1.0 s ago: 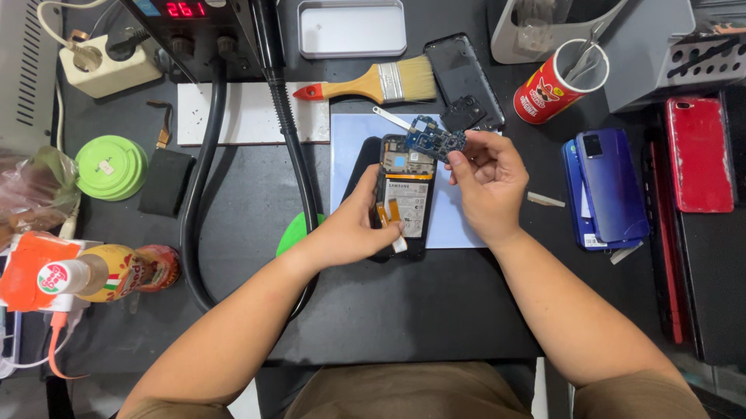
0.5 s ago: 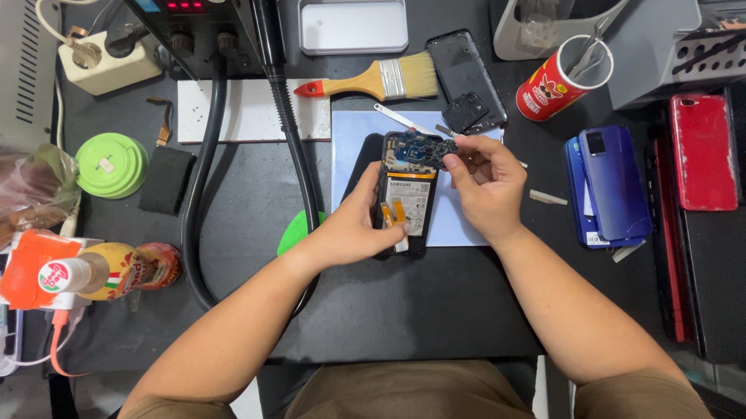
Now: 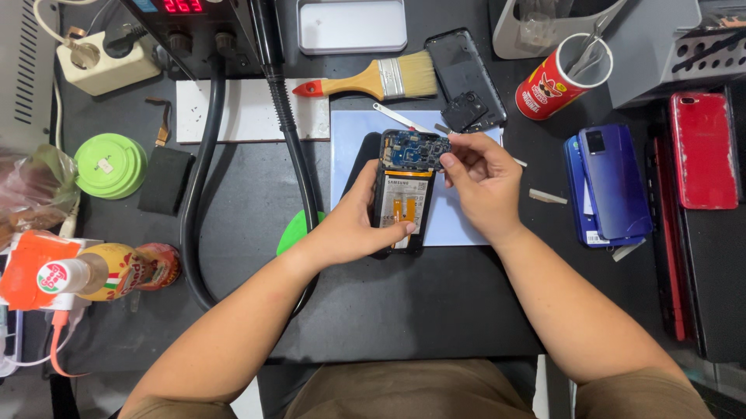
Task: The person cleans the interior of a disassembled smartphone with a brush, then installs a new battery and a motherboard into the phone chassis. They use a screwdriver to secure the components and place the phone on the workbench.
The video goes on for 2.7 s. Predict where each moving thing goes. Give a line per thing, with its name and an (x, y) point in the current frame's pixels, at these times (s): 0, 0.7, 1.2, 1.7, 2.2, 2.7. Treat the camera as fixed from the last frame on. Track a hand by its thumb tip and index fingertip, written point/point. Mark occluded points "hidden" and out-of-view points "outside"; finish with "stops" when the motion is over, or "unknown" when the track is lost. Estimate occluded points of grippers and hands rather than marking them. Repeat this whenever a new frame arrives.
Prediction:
open phone chassis with battery: (404, 192) (408, 196) (408, 201) (400, 212) stops
blue phone motherboard: (417, 152) (420, 155) (419, 158) (406, 173) stops
left hand: (411, 228)/(403, 165) (415, 231)/(407, 164) (409, 226)/(408, 175) (386, 173)/(408, 168) (383, 175)/(403, 178) (380, 172)/(403, 173)
right hand: (444, 160)/(449, 141) (441, 164)/(445, 143) (438, 167)/(450, 138) (427, 178)/(432, 154) (426, 171)/(427, 161) (427, 167)/(433, 160)

